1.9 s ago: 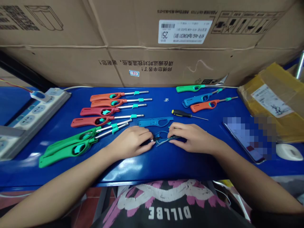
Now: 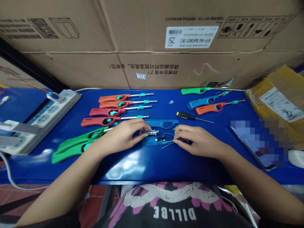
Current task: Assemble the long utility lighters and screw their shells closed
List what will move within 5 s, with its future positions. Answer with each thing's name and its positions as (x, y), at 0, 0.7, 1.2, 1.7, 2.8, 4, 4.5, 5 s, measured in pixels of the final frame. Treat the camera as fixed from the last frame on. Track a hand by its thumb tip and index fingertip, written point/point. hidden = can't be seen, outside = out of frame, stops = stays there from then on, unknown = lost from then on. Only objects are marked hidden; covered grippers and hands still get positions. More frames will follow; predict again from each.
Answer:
teal plastic trigger: (175, 128) (177, 128) (178, 128) (168, 137) (167, 138) (170, 138) stops
clear lighter fuel tank: (148, 132) (141, 135) hidden hidden hidden hidden hidden hidden
left hand: (147, 134)/(151, 132) (139, 138)/(147, 133) (155, 140)/(155, 136) (157, 141)/(155, 140) (159, 141)/(158, 139) (161, 146)/(164, 138) stops
right hand: (176, 141)/(176, 143) (177, 143)/(175, 141) (185, 131)/(184, 127) (176, 139)/(175, 140) (174, 140)/(174, 141) (177, 140)/(178, 142) (177, 139)/(177, 142) (176, 140)/(176, 142)

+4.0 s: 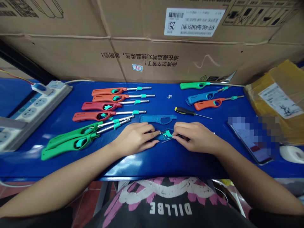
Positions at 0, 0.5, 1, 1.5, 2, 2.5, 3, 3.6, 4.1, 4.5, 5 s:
blue lighter body with metal nozzle: (161, 137) (161, 136) (162, 136) (162, 136) (162, 136) (161, 135) (162, 133) (162, 133) (162, 132) stops
left hand: (158, 142)/(161, 134) (158, 141)/(161, 133) (158, 141)/(161, 134) (158, 141)/(164, 131) (157, 141)/(165, 131) (155, 139)/(163, 130) stops
right hand: (175, 136)/(175, 138) (174, 135)/(174, 138) (173, 136)/(173, 138) (174, 136)/(172, 136) (174, 139)/(171, 138) (175, 139)/(174, 140) (176, 139)/(176, 139) (175, 138)/(171, 139) (174, 137)/(170, 137) stops

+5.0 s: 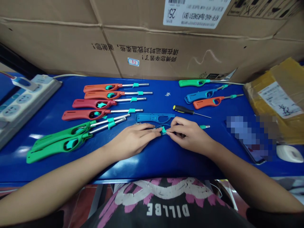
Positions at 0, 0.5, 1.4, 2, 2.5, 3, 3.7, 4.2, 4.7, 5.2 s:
clear lighter fuel tank: hidden hidden (133, 127) (150, 132) (151, 133) (152, 135) (153, 136) (153, 137) stops
left hand: (151, 138)/(161, 134) (153, 138)/(159, 132) (137, 129)/(135, 126) (155, 132)/(153, 141) (155, 134)/(153, 144) (157, 136)/(154, 144) (156, 137)/(155, 143) (156, 138)/(153, 147) (156, 138)/(153, 148) (157, 139)/(152, 149)
right hand: (169, 133)/(167, 135) (167, 130)/(169, 133) (172, 128)/(172, 130) (168, 133)/(166, 132) (166, 137)/(168, 137) (167, 137)/(168, 136) (168, 136)/(164, 138) (168, 138)/(164, 140) stops

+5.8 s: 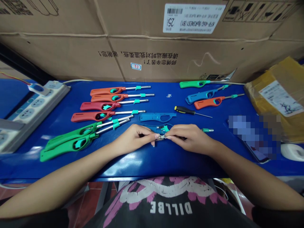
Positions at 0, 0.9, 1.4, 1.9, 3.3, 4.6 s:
clear lighter fuel tank: (156, 137) (148, 133) (148, 131) (148, 131) (153, 132) (154, 133)
left hand: (160, 137)/(156, 147) (153, 135)/(154, 132) (153, 133)/(154, 131) (152, 133)/(154, 130) (152, 138)/(164, 134) (151, 139)/(166, 136)
right hand: (169, 137)/(164, 139) (173, 133)/(166, 132) (170, 135)/(161, 133) (168, 140)/(158, 132) (169, 132)/(170, 135) (172, 135)/(171, 136)

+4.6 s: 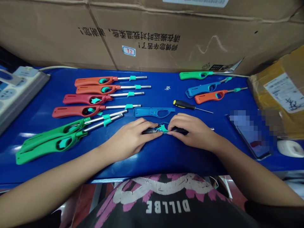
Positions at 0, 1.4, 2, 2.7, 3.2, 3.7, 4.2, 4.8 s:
blue lighter shell cover: (154, 112) (154, 112) (154, 112) (154, 112) (154, 112) (154, 112) (157, 113) (156, 127)
left hand: (147, 137)/(163, 134) (147, 137)/(165, 133) (147, 137)/(164, 133) (151, 136)/(162, 132) (151, 136)/(161, 132) (152, 138)/(164, 133) (146, 125)/(156, 112) (148, 135)/(151, 123)
right hand: (169, 132)/(169, 134) (169, 131)/(168, 132) (169, 131)/(168, 132) (171, 131)/(171, 130) (171, 129)/(169, 130) (177, 118)/(167, 117) (179, 113)/(178, 114) (169, 133)/(163, 122)

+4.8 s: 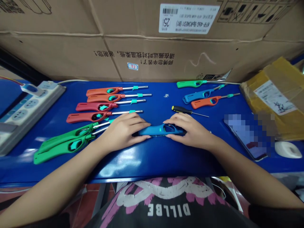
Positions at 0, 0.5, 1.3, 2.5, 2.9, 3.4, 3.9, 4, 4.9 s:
blue lighter shell cover: (157, 130) (156, 131) (157, 132) (156, 128) (155, 126) (146, 112) (152, 119) (152, 117) (153, 121)
blue lighter body with metal nozzle: (157, 134) (156, 136) (156, 136) (156, 131) (155, 129) (148, 113) (155, 121) (155, 119) (155, 124)
left hand: (149, 137)/(152, 126) (149, 138)/(151, 129) (149, 139)/(151, 129) (152, 135)/(157, 127) (149, 131)/(154, 125) (136, 113)/(138, 111) (145, 119)/(147, 117) (145, 118)/(146, 116) (149, 123)/(150, 122)
right hand: (168, 135)/(163, 125) (167, 136)/(162, 128) (167, 136)/(163, 127) (170, 132)/(163, 124) (171, 132)/(166, 121) (192, 116)/(191, 111) (181, 124)/(177, 121) (181, 122)/(179, 120) (176, 125)/(176, 125)

